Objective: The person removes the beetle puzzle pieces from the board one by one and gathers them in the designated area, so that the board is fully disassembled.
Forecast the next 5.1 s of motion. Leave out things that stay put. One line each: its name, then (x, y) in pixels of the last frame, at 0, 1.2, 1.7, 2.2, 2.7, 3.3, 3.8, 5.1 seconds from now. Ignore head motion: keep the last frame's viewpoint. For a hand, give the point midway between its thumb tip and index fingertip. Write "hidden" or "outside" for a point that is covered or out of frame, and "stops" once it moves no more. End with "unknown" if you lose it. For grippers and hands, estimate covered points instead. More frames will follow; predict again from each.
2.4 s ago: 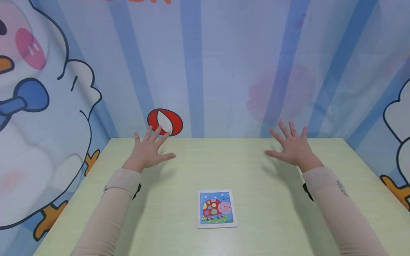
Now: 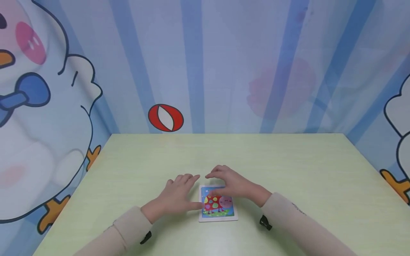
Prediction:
blue corner puzzle piece with red and yellow patch: (206, 191) (207, 192) (207, 192) (206, 191) (207, 191) (211, 185) (231, 164) (242, 154)
left hand: (202, 185) (204, 193) stops
right hand: (207, 182) (206, 188) (206, 188) (206, 188) (207, 183) (212, 175) (230, 157) (242, 149)

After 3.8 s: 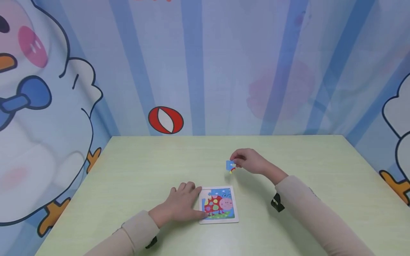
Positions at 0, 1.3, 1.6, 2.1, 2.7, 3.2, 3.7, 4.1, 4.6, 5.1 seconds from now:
blue corner puzzle piece with red and yellow patch: (231, 166) (242, 156) (242, 158) stops
right hand: (230, 159) (242, 150) (242, 152) (242, 152) (241, 150) (231, 146) (217, 165) (211, 180) (210, 187) (211, 191)

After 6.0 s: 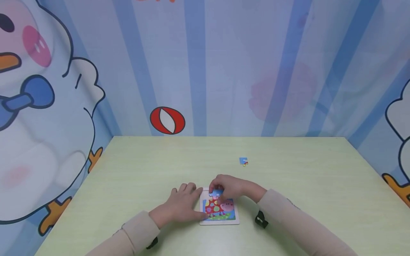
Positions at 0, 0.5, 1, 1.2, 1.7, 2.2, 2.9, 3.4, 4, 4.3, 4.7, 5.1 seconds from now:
blue edge puzzle piece with side tabs: (216, 193) (217, 193) (217, 193) (217, 193) (217, 192) (217, 192) (216, 192) (228, 173) (252, 155) (257, 152) (258, 153) (257, 156)
right hand: (213, 193) (213, 190) (213, 191) (213, 191) (213, 191) (213, 191) (214, 187) (226, 168) (248, 149) (251, 147) (252, 148) (252, 151)

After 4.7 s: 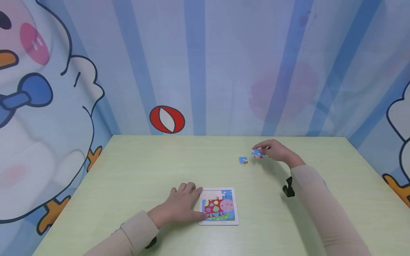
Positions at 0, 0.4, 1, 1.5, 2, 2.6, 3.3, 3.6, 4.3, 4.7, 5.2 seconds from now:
right hand: (252, 148) (252, 151) (252, 153) (252, 155) (252, 154) (242, 151) (226, 169) (223, 178) (221, 192) (222, 194) (223, 195)

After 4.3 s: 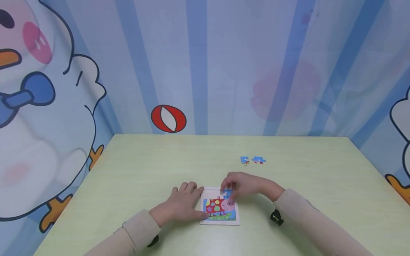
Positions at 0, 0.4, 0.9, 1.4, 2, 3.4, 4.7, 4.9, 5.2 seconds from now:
blue corner puzzle piece with antennae: (228, 194) (229, 194) (229, 194) (229, 194) (228, 193) (229, 191) (271, 154) stops
right hand: (222, 191) (223, 193) (224, 195) (224, 195) (224, 191) (227, 184) (263, 149) stops

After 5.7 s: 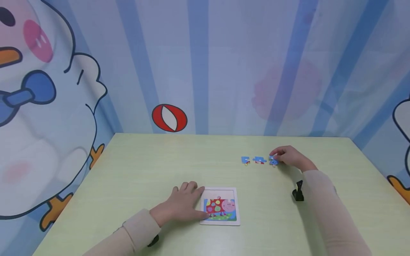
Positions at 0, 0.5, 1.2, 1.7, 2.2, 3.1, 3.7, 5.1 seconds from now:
right hand: (267, 154) (266, 155) (267, 155) (262, 148) (240, 155) (211, 187) (207, 197) (208, 199)

